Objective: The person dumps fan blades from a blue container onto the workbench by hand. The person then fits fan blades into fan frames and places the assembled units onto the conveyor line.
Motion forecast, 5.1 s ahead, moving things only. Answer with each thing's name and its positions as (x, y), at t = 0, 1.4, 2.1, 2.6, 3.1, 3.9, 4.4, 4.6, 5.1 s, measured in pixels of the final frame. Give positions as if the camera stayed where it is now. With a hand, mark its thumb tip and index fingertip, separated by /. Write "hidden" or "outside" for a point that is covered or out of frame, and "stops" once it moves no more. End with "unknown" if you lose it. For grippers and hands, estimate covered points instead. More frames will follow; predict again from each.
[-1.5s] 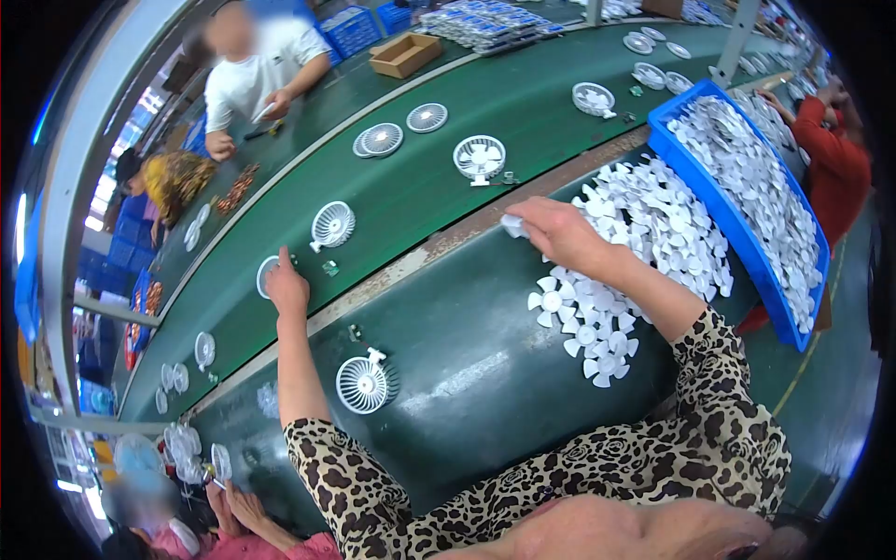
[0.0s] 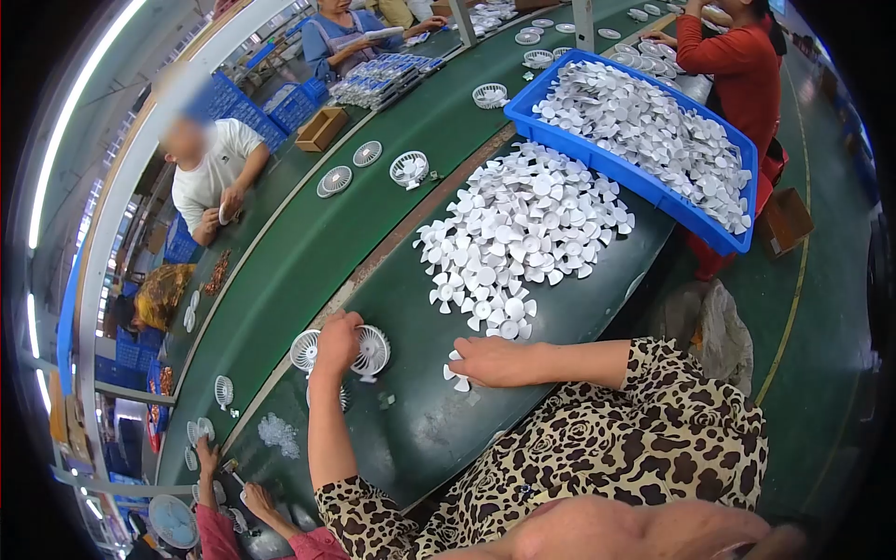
white round fan frame: (309, 350) (299, 358) (304, 353) (320, 353) (334, 380) (313, 397) (326, 355) (303, 309) (303, 309)
white round fan frame: (367, 350) (370, 376) (376, 228) stops
white plastic fan blade: (461, 370) (362, 378) (376, 228) stops
white plastic fan blade: hidden hidden (398, 287) (364, 391) (338, 422) (290, 412) (323, 359) (304, 307) (304, 307)
white plastic fan blade: hidden hidden hidden hidden hidden hidden hidden (422, 260) (387, 324)
left hand: (354, 330)/(357, 325) (383, 361)/(380, 351) (295, 350)/(278, 357) (315, 344)/(324, 336) (335, 359)/(353, 349) (367, 354)/(368, 346) (363, 352)/(363, 344) (367, 353)/(365, 345) (372, 350)/(381, 346)
right hand: (474, 376)/(465, 368) (394, 365)/(398, 346) (421, 248)/(418, 237) (407, 331)/(398, 320) (430, 371)/(412, 363) (378, 357)/(359, 340) (374, 314)/(384, 307) (394, 251)/(395, 229) (399, 324)/(380, 313)

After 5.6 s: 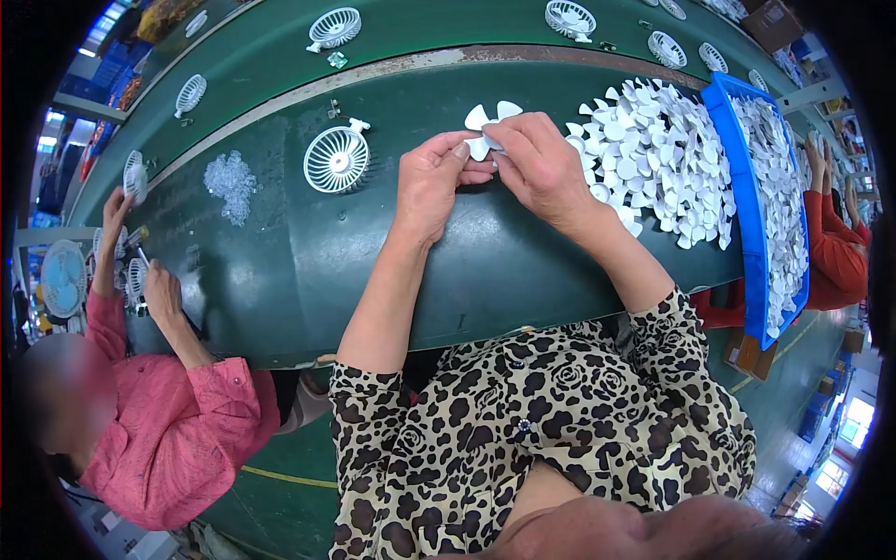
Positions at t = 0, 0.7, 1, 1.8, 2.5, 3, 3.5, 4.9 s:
white round fan frame: (336, 158) (336, 158) (336, 158) (336, 158) (336, 158) (336, 158) (336, 158) (425, 145)
white round fan frame: (335, 27) (335, 27) (335, 27) (467, 27) (472, 157) (470, 165) (503, 44) (626, 10)
white plastic fan blade: (493, 130) (507, 142) (500, 147) (511, 203) (473, 154) (480, 151) (501, 44) (626, 7)
left hand: (466, 145)/(482, 138) (461, 150)/(471, 135) (446, 138)/(441, 103) (435, 44)/(428, 40) (440, 139)/(463, 144) (468, 160)/(454, 149) (375, 134)/(351, 119) (405, 133)/(423, 133)
right hand: (505, 159)/(494, 133) (531, 131)/(522, 128) (512, 177)/(506, 147) (515, 224)/(514, 208) (498, 179)/(497, 151) (487, 155)/(479, 135) (538, 61)/(534, 62) (538, 212)/(524, 196)

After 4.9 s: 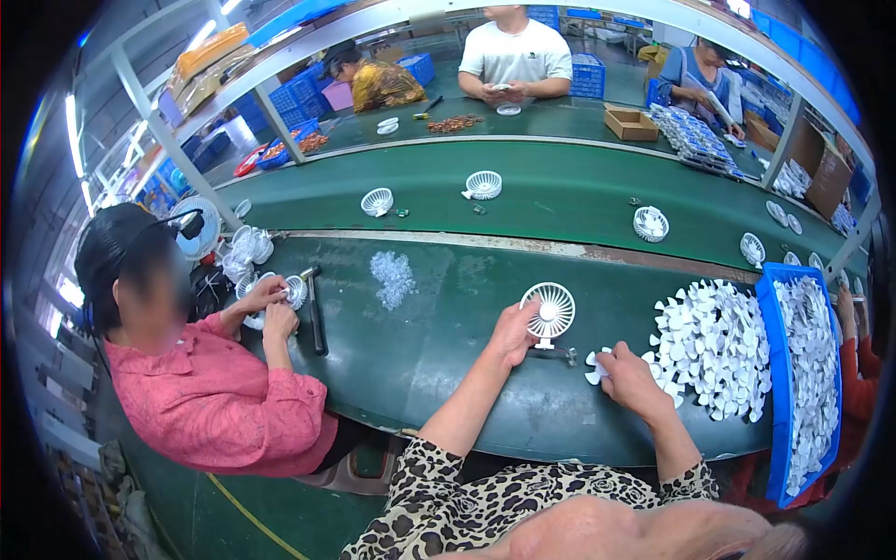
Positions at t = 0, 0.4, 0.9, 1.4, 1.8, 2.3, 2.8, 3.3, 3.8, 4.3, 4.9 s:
white round fan frame: (547, 309) (568, 319) (570, 321) (581, 306) (735, 247) stops
white round fan frame: (377, 202) (377, 202) (377, 202) (377, 202) (377, 202) (432, 194) (534, 181) (488, 286) (477, 298) stops
white round fan frame: (483, 185) (483, 185) (483, 185) (483, 185) (483, 185) (483, 185) (595, 170) (580, 285) (579, 312) (615, 319) (599, 322)
white plastic fan blade: (601, 367) (581, 331) (574, 318) (581, 302) (736, 246) stops
white plastic fan blade: hidden hidden hidden hidden hidden hidden hidden hidden (678, 314) (644, 334) (603, 368)
left hand: (538, 297)/(548, 301) (556, 301)/(569, 309) (567, 318)/(566, 310) (567, 312)/(563, 303) (563, 299)/(561, 292) (432, 215)/(431, 202) (543, 202)/(547, 197) (498, 321)/(512, 300) (531, 284)/(535, 277) (557, 305)/(566, 309) unknown
right hand: (608, 373)/(601, 360) (587, 346)/(593, 323) (578, 329)/(582, 303) (584, 311)/(591, 309) (591, 311)/(593, 301) (576, 324)/(577, 311) (576, 323)/(577, 312) (575, 324)/(578, 318) (661, 333)/(665, 312) (642, 347)/(642, 337) (605, 373)/(605, 366)

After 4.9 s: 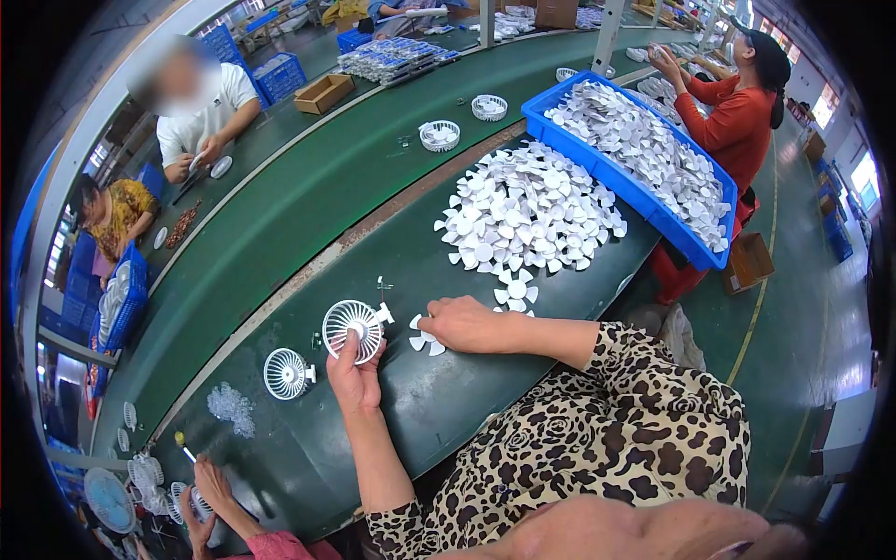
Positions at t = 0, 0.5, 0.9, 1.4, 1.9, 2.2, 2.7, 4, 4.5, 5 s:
white round fan frame: (286, 374) (286, 374) (286, 374) (286, 374) (286, 374) (294, 372) (347, 354) (382, 331) (378, 324) (378, 306)
white round fan frame: (358, 328) (361, 332) (388, 330) (383, 330) (351, 263) (414, 145) stops
white plastic fan blade: (428, 335) (414, 366) (394, 333) (381, 327) (349, 265) (412, 149) stops
white plastic fan blade: hidden hidden hidden hidden hidden hidden (441, 315) (387, 321) (383, 320) (377, 300)
right hand: (438, 334)/(433, 327) (424, 378)/(406, 356) (398, 348)/(394, 331) (396, 329)/(385, 293) (359, 268)/(359, 259) (474, 290)/(461, 272) (444, 321)/(435, 317) (399, 332)/(383, 314) (400, 319)/(389, 287) (377, 324)/(383, 321)

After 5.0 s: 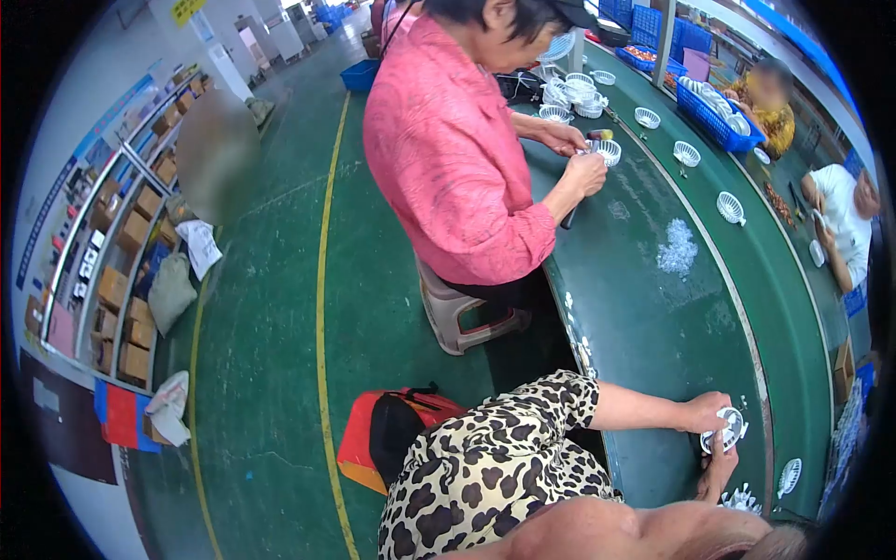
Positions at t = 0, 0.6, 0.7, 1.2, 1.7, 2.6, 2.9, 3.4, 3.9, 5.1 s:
white round fan frame: (722, 430) (800, 398) (800, 398) (800, 398) (800, 398) (752, 411) (734, 411) (725, 435) (714, 458) (762, 437)
white round fan frame: (729, 207) (729, 207) (729, 207) (729, 207) (782, 344) (724, 362) (700, 347) stops
white plastic fan blade: (724, 428) (800, 398) (800, 398) (800, 398) (800, 398) (752, 411) (734, 411) (725, 435) (714, 459) (762, 438)
white plastic fan blade: hidden hidden hidden hidden hidden hidden (743, 479) (721, 484) (742, 479) (729, 475)
left hand: (724, 424)/(726, 411) (729, 400)/(731, 401) (729, 417)/(729, 412) (763, 307)/(772, 289) (787, 369)/(800, 370) (736, 406)/(741, 404) (720, 388)/(737, 390) (736, 410)/(736, 405) (713, 430)/(717, 433) (743, 420)/(743, 420)
right hand: (720, 432)/(715, 434) (757, 447)/(774, 446) (739, 464)/(754, 464) (723, 474)/(740, 466) (726, 467)/(741, 457) (725, 470)/(743, 458) (720, 468)/(731, 455) (713, 497)/(720, 492) (732, 486)/(738, 485) (732, 479)/(736, 475)

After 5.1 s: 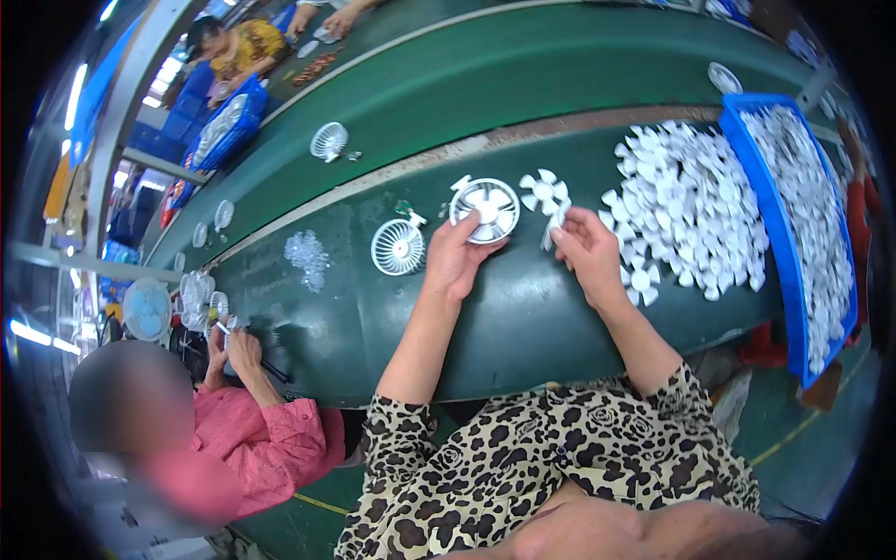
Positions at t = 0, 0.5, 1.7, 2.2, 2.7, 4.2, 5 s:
white round fan frame: (484, 210) (541, 71) stops
white round fan frame: (398, 246) (398, 246) (398, 246) (398, 246) (398, 246) (509, 251) (497, 247)
white round fan frame: (329, 140) (336, 139) (481, 247) (457, 249) (476, 136) (574, 87) (574, 87)
white plastic fan blade: (486, 210) (540, 69) stops
white plastic fan blade: (556, 224) (544, 236) (481, 246) (469, 241) (480, 132) (574, 87) (574, 87)
white plastic fan blade: (543, 190) (543, 190) (543, 190) (543, 190) (543, 190) (514, 250) (498, 244)
left hand: (476, 213)/(484, 202) (353, 111)/(344, 106) (452, 229)/(480, 235) (466, 239)/(469, 226) (369, 232)/(352, 227) (508, 246)/(516, 240) (476, 236)/(468, 223)
right hand: (556, 233)/(558, 213) (548, 248)/(539, 243) (500, 264)/(494, 239) (484, 249)/(491, 222) (510, 155)/(522, 130) (521, 271)/(524, 251) (504, 251)/(516, 249)

